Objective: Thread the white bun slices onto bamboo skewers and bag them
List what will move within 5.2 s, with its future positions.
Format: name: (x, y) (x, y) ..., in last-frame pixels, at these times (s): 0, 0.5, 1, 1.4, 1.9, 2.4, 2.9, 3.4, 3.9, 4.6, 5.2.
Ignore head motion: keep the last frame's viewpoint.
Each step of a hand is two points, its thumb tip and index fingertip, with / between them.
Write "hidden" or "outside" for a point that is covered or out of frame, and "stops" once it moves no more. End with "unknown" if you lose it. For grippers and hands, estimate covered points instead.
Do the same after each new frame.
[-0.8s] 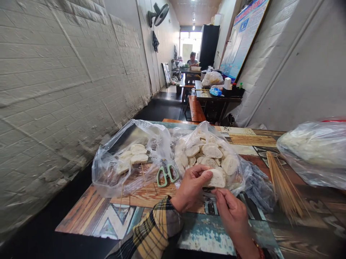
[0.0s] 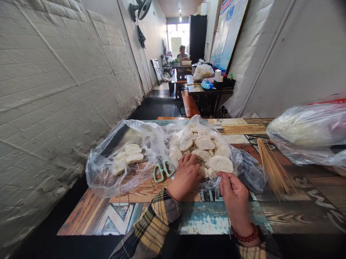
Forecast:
white bun slice: (221, 164) (218, 166) (204, 175) (200, 176) (200, 175) (200, 176) (202, 174) (204, 175) (208, 180) (213, 183) (213, 183)
white bun slice: hidden (194, 157) (188, 153) (187, 154) (187, 154) (190, 156) (194, 159) (196, 160) (196, 165) (202, 169) (202, 168)
bamboo skewer: (224, 175) (220, 177) (206, 184) (203, 185) (203, 185) (204, 185) (205, 183) (207, 184) (211, 189) hidden hidden
left hand: (202, 176)/(201, 172) (198, 159)/(193, 154) (188, 151)/(188, 150) (188, 151)/(188, 151) (188, 151)/(188, 150) (192, 154)/(191, 152) (197, 157)/(196, 155) (191, 155)/(196, 149) (195, 162)/(201, 158) (202, 167)/(208, 164) (201, 165)/(207, 161)
right hand: (223, 174)/(216, 175) (220, 177)/(213, 178) (208, 184)/(202, 188) (205, 187)/(200, 190) (205, 186)/(200, 190) (205, 186)/(200, 190) (206, 183)/(201, 188) (207, 184)/(202, 189) (212, 191)/(207, 196) (213, 190)/(209, 190) (213, 190)/(211, 195)

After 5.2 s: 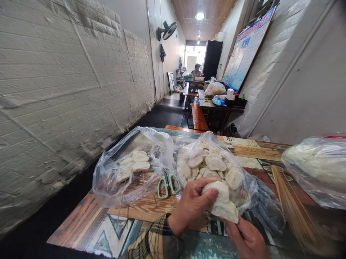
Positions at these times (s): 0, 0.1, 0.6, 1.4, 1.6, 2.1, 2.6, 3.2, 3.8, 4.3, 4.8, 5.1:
white bun slice: (225, 212) (224, 210) (222, 211) (221, 208) (221, 209) (221, 205) (214, 195) (245, 194) (243, 197) (229, 206) (220, 208) (219, 208)
white bun slice: (217, 192) (216, 192) (216, 192) (216, 191) (217, 192) (214, 187) (210, 179) (242, 178) (238, 179) (220, 187) (210, 190) (210, 190)
white bun slice: hidden hidden hidden hidden hidden hidden hidden (224, 201) (224, 195) (206, 171) stops
bamboo skewer: hidden hidden hidden hidden hidden (223, 216) (218, 209) (248, 207) (247, 210) (234, 219) (225, 220) (224, 220)
left hand: (218, 190)/(222, 185) (217, 190)/(221, 185) (215, 188)/(219, 184) (217, 189)/(220, 184) (218, 189)/(221, 185) (214, 184)/(218, 178) (211, 175)/(212, 172) (219, 182)/(219, 174) (223, 204)/(226, 198) (204, 170)/(204, 163) stops
right hand: (226, 221)/(221, 225) (227, 221)/(223, 230) (226, 224)/(229, 244) (225, 221)/(222, 235) (224, 220)/(222, 233) (223, 217)/(216, 223) (222, 213)/(214, 215) (250, 208)/(239, 207) (248, 208)/(237, 207) (233, 218)/(225, 223) (224, 220)/(219, 225) (225, 220)/(218, 226)

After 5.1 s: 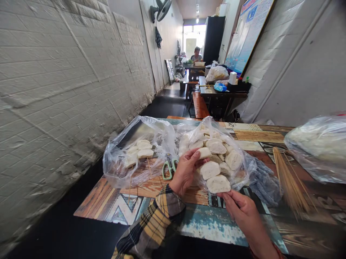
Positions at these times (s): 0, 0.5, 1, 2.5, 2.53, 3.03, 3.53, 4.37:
left hand: (201, 152)/(202, 149) (204, 154)/(203, 150) (207, 156)/(207, 154) (203, 157)/(206, 149) (204, 157)/(206, 150) (206, 160)/(208, 152) (206, 160)/(209, 153) (201, 156)/(207, 153)

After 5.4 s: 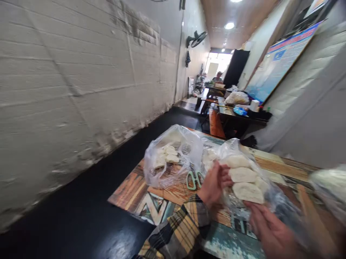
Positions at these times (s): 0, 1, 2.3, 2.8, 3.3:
white bun slice: (248, 193) (235, 197) (245, 193) stops
white bun slice: (243, 176) (233, 181) (238, 177) stops
white bun slice: (237, 163) (230, 167) (237, 166) stops
bamboo skewer: (251, 205) (238, 209) (242, 204) (243, 204) (245, 204)
left hand: (218, 160)/(228, 167) (227, 165)/(233, 165) (252, 189)/(246, 181) (253, 190)/(247, 182) (252, 187)/(246, 176)
right hand: (247, 210)/(242, 204) (238, 211)/(231, 209) (243, 206)/(235, 202) (243, 208)/(234, 201) (246, 207)/(235, 203)

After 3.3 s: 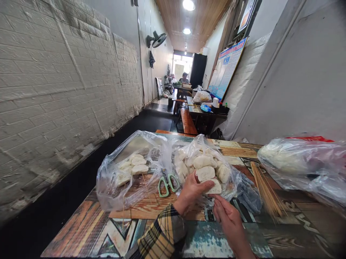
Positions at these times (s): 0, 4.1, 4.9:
white bun slice: (213, 187) (151, 163) (151, 163)
white bun slice: (205, 174) (148, 157) (148, 157)
white bun slice: (204, 162) (145, 152) (145, 152)
bamboo skewer: (214, 197) (156, 175) (156, 175)
left hand: (214, 181)/(211, 171) (202, 169)/(205, 174) (204, 167)/(208, 167)
right hand: (214, 200)/(206, 199) (188, 161)/(184, 155) (277, 191)/(275, 189)

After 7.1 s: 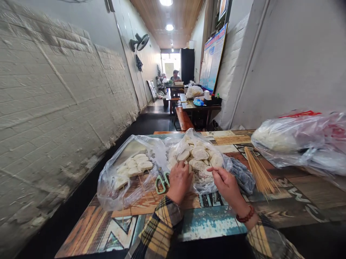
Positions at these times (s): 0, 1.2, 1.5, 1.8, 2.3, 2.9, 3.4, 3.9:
bamboo skewer: (206, 167) (211, 151) (216, 148) (217, 147) (205, 163) (201, 169) (204, 174) (203, 174)
white bun slice: hidden hidden hidden (202, 156) (197, 160) (194, 160) (197, 164) (198, 165)
left hand: (191, 172)/(189, 171) (197, 156)/(196, 151) (199, 156)/(198, 151) (202, 160)/(202, 153) (198, 157)/(196, 155) (197, 161)/(195, 156) (199, 162)/(198, 158) (200, 163)/(199, 160)
right hand: (211, 170)/(205, 171) (217, 154)/(209, 157) (219, 153)/(211, 156) (219, 153)/(211, 155) (211, 161)/(203, 164) (209, 181)/(202, 173) (211, 188)/(204, 179) (210, 187)/(203, 177)

